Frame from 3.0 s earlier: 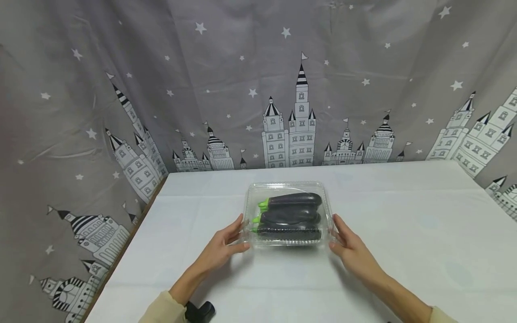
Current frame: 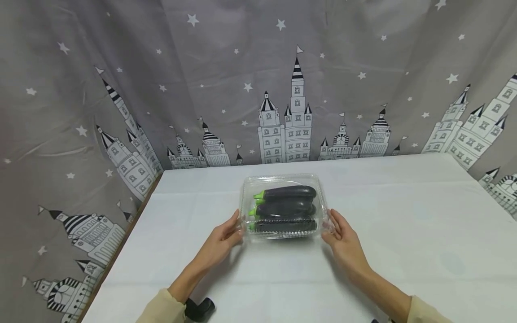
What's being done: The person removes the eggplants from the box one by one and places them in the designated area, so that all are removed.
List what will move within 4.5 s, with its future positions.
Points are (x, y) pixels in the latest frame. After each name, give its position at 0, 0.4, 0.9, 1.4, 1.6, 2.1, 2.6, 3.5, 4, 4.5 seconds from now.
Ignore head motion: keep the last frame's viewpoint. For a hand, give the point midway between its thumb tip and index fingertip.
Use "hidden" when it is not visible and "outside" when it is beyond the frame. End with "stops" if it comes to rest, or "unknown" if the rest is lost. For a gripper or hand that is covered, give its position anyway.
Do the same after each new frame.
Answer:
right hand: (317, 219) (313, 219) (316, 219) (317, 216) (316, 215) (317, 211) (315, 209) stops

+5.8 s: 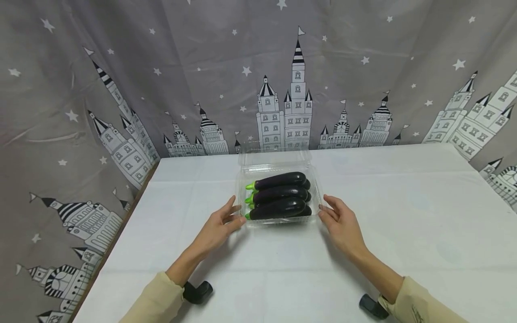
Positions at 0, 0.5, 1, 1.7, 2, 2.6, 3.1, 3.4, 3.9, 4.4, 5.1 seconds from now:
dark purple eggplant with green stem: (279, 180) (279, 180) (279, 180) (279, 180) (275, 180) (274, 178) (274, 179) (274, 178) (280, 159) (294, 159) (297, 161)
right hand: (311, 203) (312, 200) (305, 176) (263, 165) (260, 171) (261, 176) (264, 177) (264, 176) (272, 158) (282, 152) (285, 157)

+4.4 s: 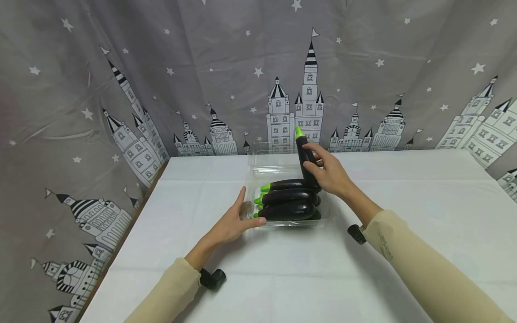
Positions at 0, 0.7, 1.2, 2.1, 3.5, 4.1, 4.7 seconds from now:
dark purple eggplant with green stem: (308, 161) (311, 163) (314, 167) (331, 177) (360, 202) (349, 207) (347, 207)
right hand: (293, 154) (296, 160) (298, 165) (313, 176) (338, 199) (325, 201) (326, 200)

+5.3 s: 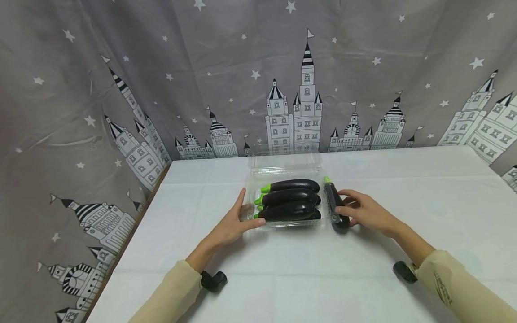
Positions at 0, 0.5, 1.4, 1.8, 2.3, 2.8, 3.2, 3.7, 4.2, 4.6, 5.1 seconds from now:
dark purple eggplant with green stem: (288, 197) (288, 197) (288, 197) (288, 197) (288, 197) (288, 197) (288, 197) (285, 196) (285, 194) (283, 189) (289, 172)
right hand: (326, 200) (325, 203) (337, 192) (337, 187) (316, 187) (284, 183) (267, 181) (267, 186) (270, 191) (270, 186) (279, 170)

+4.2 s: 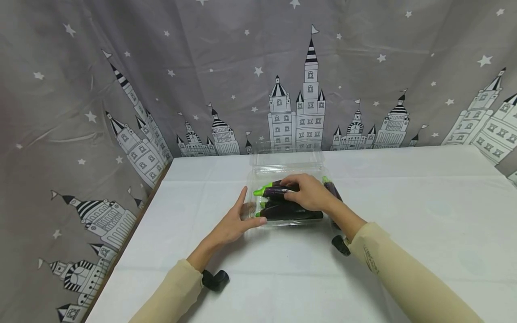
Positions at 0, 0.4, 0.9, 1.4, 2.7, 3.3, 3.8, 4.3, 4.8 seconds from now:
dark purple eggplant with green stem: (287, 193) (285, 187) (291, 171) (303, 166) (316, 172) (318, 172) (323, 174) (336, 175) (354, 189)
right hand: (272, 190) (272, 185) (281, 168) (290, 161) (302, 165) (305, 168) (309, 169) (323, 171) (341, 181)

